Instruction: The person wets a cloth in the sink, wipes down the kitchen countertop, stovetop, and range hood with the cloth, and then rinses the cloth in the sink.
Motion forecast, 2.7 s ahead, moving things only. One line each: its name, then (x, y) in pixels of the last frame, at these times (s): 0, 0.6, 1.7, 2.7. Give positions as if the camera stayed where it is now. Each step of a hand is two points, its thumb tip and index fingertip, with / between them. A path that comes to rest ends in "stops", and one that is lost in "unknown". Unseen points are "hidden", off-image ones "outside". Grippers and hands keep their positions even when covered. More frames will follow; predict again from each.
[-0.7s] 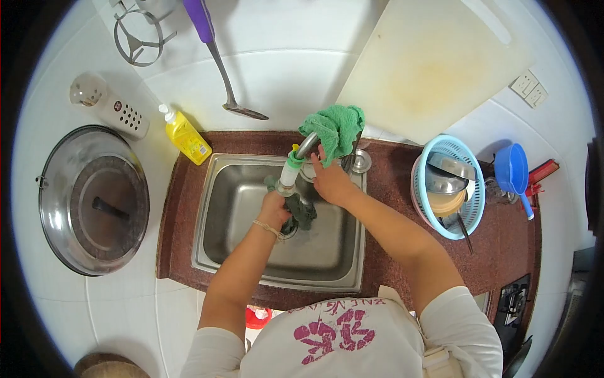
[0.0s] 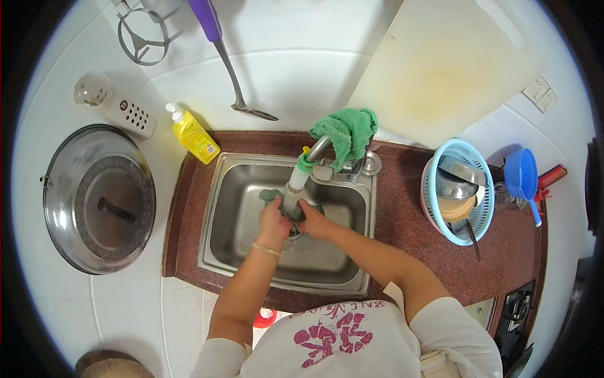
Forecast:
dark green cloth: (286, 206) (289, 219) hidden (304, 218)
left hand: (277, 194)/(286, 193) (282, 208)/(297, 209) (282, 198)/(291, 194) (295, 200)/(296, 198)
right hand: (296, 228)/(293, 197) (294, 223)/(290, 209) (282, 209)/(290, 198) (322, 182)/(321, 177)

